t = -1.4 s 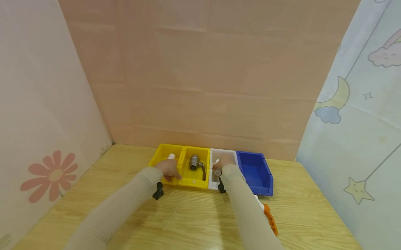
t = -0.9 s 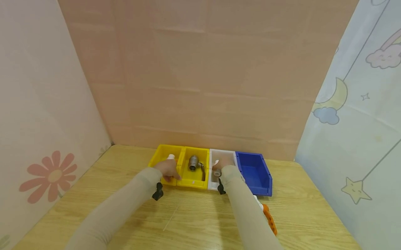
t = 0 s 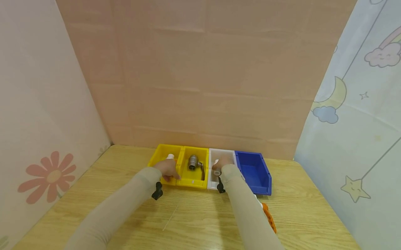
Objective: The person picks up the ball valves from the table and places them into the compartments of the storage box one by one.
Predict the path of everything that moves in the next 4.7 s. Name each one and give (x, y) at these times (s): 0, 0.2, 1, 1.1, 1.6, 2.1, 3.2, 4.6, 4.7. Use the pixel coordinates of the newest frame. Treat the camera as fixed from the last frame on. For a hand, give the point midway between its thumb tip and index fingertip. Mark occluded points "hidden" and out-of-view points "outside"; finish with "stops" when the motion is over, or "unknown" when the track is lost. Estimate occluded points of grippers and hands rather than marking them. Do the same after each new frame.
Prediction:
right hand: (218, 168) (217, 169) (217, 153) (216, 152) (225, 144) (246, 144) (262, 197) (257, 208) (257, 208)

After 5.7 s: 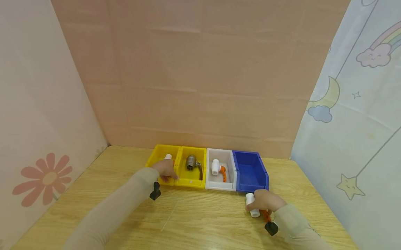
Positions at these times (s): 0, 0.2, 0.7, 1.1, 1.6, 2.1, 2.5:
white ball valve with orange handle: (256, 207) (256, 207) (257, 199) (259, 187) (257, 162) (254, 152) hidden
right hand: (255, 210) (255, 209) (255, 202) (257, 191) (254, 166) (251, 155) unknown

